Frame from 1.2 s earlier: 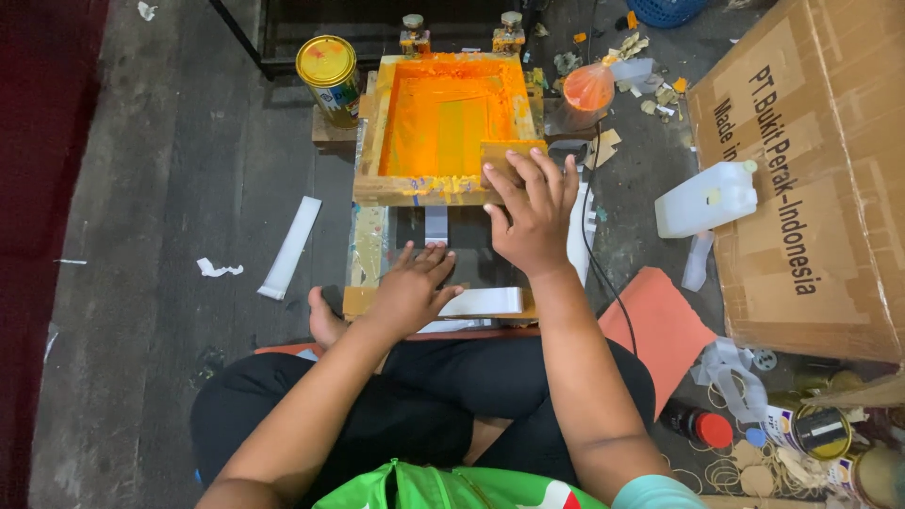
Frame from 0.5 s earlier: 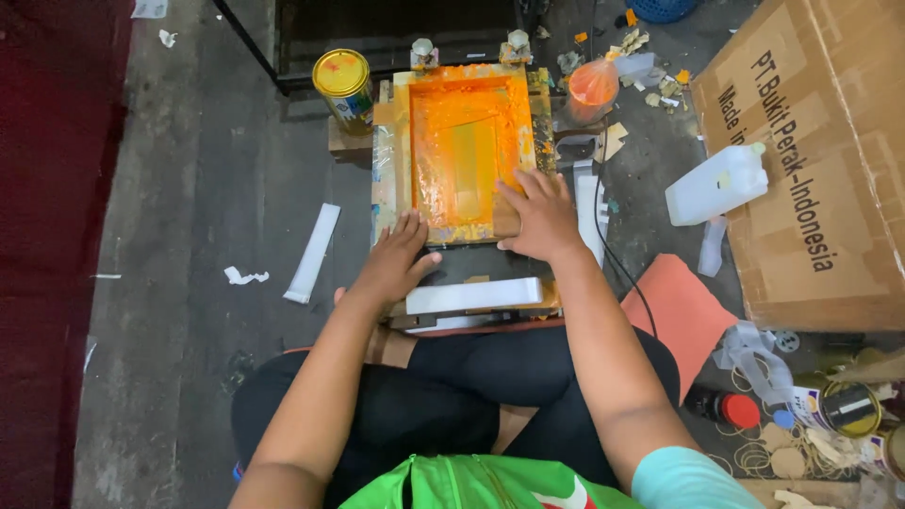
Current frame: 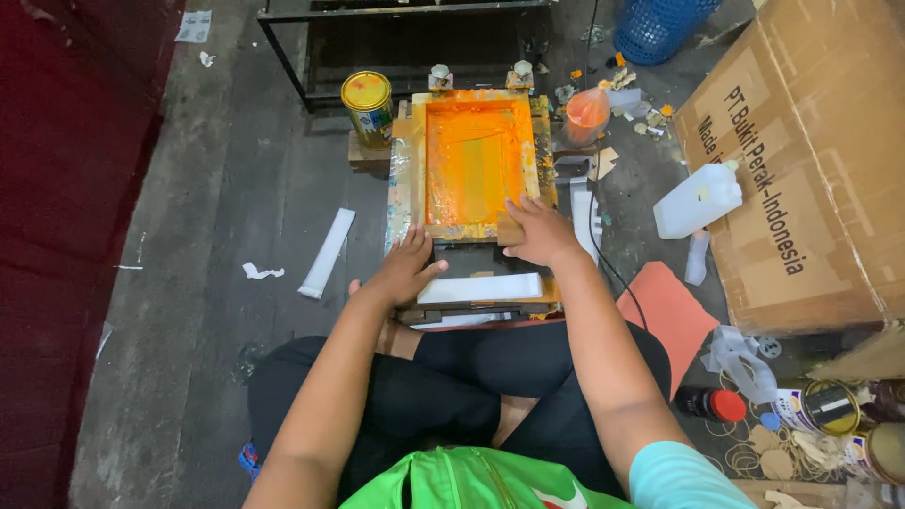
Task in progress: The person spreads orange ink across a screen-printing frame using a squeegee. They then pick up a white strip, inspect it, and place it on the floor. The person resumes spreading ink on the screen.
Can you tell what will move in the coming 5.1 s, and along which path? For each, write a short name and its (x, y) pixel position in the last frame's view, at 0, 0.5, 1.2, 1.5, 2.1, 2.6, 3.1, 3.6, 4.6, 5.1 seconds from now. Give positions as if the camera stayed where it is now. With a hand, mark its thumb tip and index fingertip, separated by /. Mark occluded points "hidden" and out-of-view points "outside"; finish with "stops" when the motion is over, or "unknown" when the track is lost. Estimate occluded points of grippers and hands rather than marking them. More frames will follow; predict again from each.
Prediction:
wooden squeegee: (512, 226) (502, 174) (479, 189) (483, 221) (484, 178) (481, 174) (478, 214) (478, 166) (479, 214) (479, 165)
left hand: (449, 262)/(430, 236) (452, 232)/(426, 204) (445, 206)/(426, 178) (438, 248)/(421, 218) (447, 222)/(423, 202) (445, 196)/(424, 171) (444, 259)/(423, 233) (448, 215)/(423, 196) (447, 249)/(424, 226) (444, 232)/(422, 213)
right hand: (506, 250)/(504, 203) (506, 182)/(494, 177) (489, 206)/(464, 177) (490, 233)/(475, 218) (496, 183)/(480, 179) (494, 185)/(474, 166) (482, 224)/(470, 208) (487, 173)/(472, 165) (481, 223)/(470, 212) (488, 175)/(478, 170)

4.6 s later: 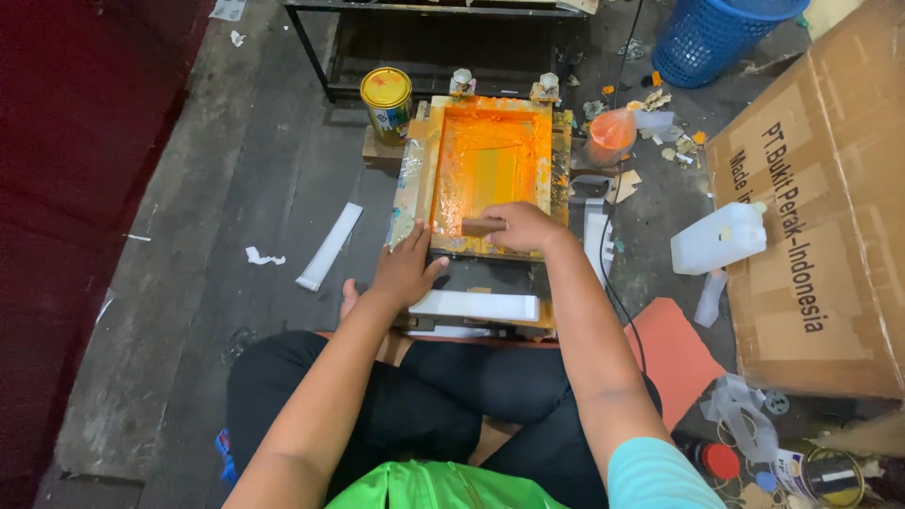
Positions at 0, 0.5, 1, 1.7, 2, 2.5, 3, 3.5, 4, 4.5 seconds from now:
wooden squeegee: (486, 226) (491, 175) (489, 180) (480, 225) (479, 204) (492, 172) (488, 192) (482, 227) (493, 171) (488, 183)
left hand: (449, 258)/(429, 230) (448, 240)/(429, 217) (460, 200)/(440, 173) (450, 263)/(429, 229) (450, 265)/(428, 234) (458, 208)/(438, 181) (454, 224)/(436, 193) (446, 268)/(427, 238) (455, 224)/(434, 197) (455, 219)/(435, 188)
right hand: (486, 236)/(478, 223) (500, 187)/(490, 181) (499, 194)/(483, 173) (499, 229)/(492, 236) (493, 215)/(478, 202) (506, 185)/(493, 170) (499, 203)/(487, 186) (494, 234)/(477, 223) (507, 184)/(491, 169) (502, 197)/(485, 175)

